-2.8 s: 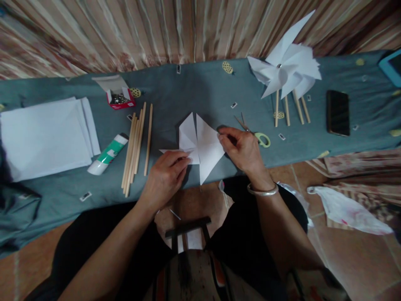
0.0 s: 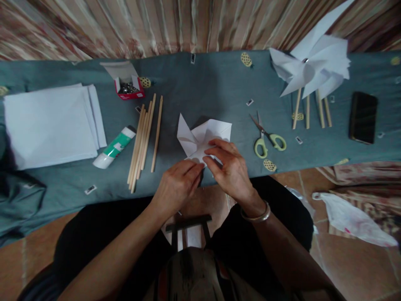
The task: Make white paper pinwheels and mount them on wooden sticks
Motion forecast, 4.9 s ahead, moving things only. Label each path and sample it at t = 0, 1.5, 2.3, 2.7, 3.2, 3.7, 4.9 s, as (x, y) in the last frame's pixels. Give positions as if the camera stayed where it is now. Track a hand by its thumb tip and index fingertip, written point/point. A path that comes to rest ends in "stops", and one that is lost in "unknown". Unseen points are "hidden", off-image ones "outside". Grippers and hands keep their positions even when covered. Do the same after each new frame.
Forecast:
right hand: (205, 158)/(203, 155) (210, 155)/(199, 151) (207, 156)/(199, 154) (207, 156)/(199, 154) (210, 158)/(202, 155) (210, 158)/(200, 152) (222, 149)/(208, 136)

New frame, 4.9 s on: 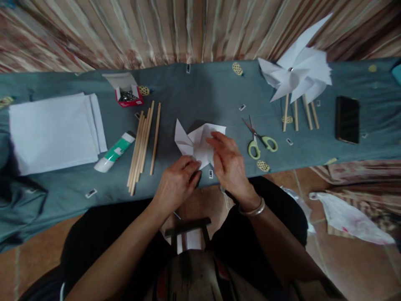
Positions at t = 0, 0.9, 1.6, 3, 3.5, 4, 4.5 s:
white folded paper pinwheel: (199, 145) (201, 149) (202, 152) stops
left hand: (198, 171)/(202, 165) (182, 158)/(192, 150) (207, 177)/(209, 171) (205, 184)/(209, 177) stops
right hand: (217, 152)/(205, 140) (231, 151)/(229, 141) (241, 156)/(231, 151) (211, 163)/(209, 163) (210, 164)/(204, 159) (211, 163)/(205, 163) (210, 163)/(204, 162)

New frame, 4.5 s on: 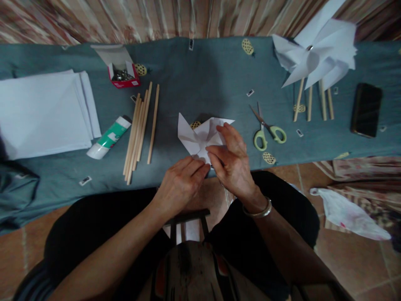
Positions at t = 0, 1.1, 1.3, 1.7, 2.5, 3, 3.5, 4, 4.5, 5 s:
left hand: (205, 174)/(209, 168) (204, 173)/(208, 167) (205, 174)/(209, 167) (205, 173)/(209, 168) (205, 173)/(208, 168) (206, 173)/(208, 167) (176, 150)/(181, 148) (171, 151)/(177, 148) (172, 152)/(176, 149) (193, 158)/(199, 150)
right hand: (211, 152)/(205, 152) (212, 156)/(205, 151) (211, 155)/(205, 151) (210, 156)/(204, 153) (209, 156)/(199, 148) (211, 158)/(201, 148) (212, 161)/(201, 149) (213, 161)/(200, 148) (212, 159)/(199, 147) (210, 163)/(202, 147)

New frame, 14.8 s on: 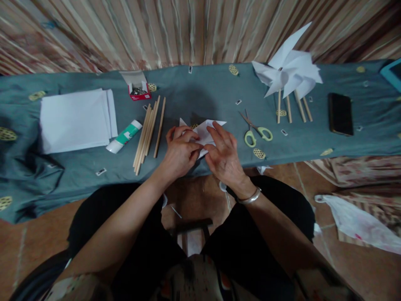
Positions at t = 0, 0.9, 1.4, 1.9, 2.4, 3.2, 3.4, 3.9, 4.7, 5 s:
white folded paper pinwheel: (202, 139) (198, 141) (190, 144) (188, 144) (180, 136) (170, 127) (167, 123) (173, 125) (180, 130) (172, 127)
left hand: (200, 150)/(206, 152) (184, 137)/(192, 141) (190, 147)/(191, 143) (193, 149)/(191, 140) (184, 141)/(180, 131) (175, 131)/(169, 120) (171, 126)/(166, 119) (177, 129)/(171, 117) (182, 134)/(177, 126) (177, 131)/(170, 122)
right hand: (207, 152)/(202, 152) (214, 148)/(204, 142) (203, 159)/(192, 152) (200, 160)/(186, 153) (212, 156)/(196, 141) (200, 135)/(199, 127) (211, 122)/(216, 108) (192, 128)/(197, 110) (185, 138)/(191, 119) (191, 128)/(193, 117)

